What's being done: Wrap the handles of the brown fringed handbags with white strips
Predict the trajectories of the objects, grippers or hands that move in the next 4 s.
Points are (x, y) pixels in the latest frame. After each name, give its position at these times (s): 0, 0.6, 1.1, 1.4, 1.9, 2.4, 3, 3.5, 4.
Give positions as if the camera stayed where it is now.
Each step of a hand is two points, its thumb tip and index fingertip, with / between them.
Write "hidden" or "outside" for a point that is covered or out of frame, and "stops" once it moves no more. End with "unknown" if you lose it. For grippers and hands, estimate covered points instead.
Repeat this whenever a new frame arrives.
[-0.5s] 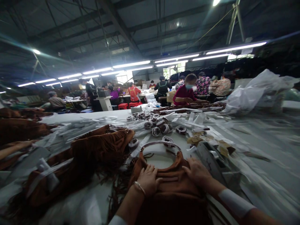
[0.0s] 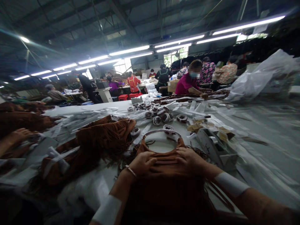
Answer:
brown fringed handbag: (164, 178) (164, 179) (164, 180) (165, 177) (165, 174) (166, 175) (164, 176) (164, 165) (166, 168)
left hand: (156, 161)/(157, 157) (146, 178)/(145, 181) (150, 171)/(148, 167) (169, 189)/(172, 175) (166, 188)/(168, 173) (163, 177)/(160, 177) (159, 172)/(157, 173) (118, 174)/(123, 173) (136, 173)/(139, 172)
right hand: (177, 161)/(175, 154) (186, 177)/(189, 179) (182, 172)/(185, 175) (183, 173)/(185, 175) (173, 180)/(171, 175) (172, 173)/(176, 177) (170, 174)/(173, 176) (171, 178)/(171, 176) (183, 134)/(185, 138)

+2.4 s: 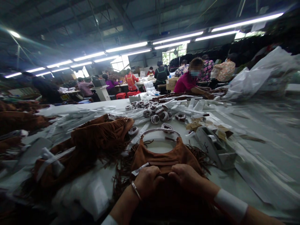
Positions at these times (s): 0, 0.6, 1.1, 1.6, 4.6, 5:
brown fringed handbag: (164, 176) (162, 177) (163, 166) (165, 168) (158, 188) (157, 182)
left hand: (162, 179)/(159, 179) (158, 173)/(155, 174) (115, 177)/(120, 176) (134, 174)/(137, 173) unknown
right hand: (171, 174)/(175, 178) (169, 175)/(172, 176) (169, 178)/(170, 176) (182, 134)/(184, 137) (130, 172)/(130, 177) (140, 170)/(142, 173)

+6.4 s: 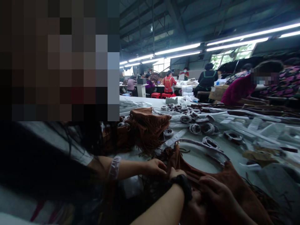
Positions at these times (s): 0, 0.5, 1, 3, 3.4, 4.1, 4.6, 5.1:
brown fringed handbag: (204, 197) (208, 198) (209, 202) (199, 193) (205, 195) (204, 196) (204, 198) (205, 195)
left hand: (168, 177)/(168, 173) (165, 170)/(166, 172) (176, 171)/(176, 168) outside/(211, 216) outside/(215, 216) unknown
right hand: (200, 185)/(198, 184) (202, 186)/(200, 183) (204, 185)/(200, 183) (171, 172)/(173, 162) (186, 183)/(188, 188) unknown

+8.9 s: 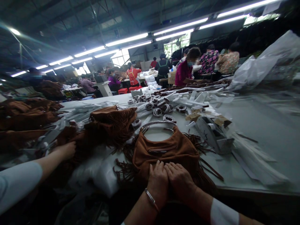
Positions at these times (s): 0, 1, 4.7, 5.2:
brown fringed handbag: (165, 157) (163, 156) (162, 141) (162, 140)
left hand: (165, 173)/(167, 167) (161, 172)/(166, 165) (158, 152)/(163, 153) (158, 145)/(160, 148)

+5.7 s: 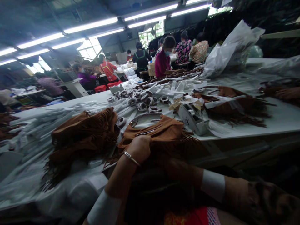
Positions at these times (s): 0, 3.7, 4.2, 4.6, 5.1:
brown fringed handbag: (154, 137) (150, 141) stops
small white strip: hidden hidden (142, 126) (141, 124) (143, 114)
left hand: (146, 144)/(150, 145) (149, 153)/(150, 154) (150, 160)/(153, 154) (150, 158)/(152, 153) (151, 156)/(153, 151)

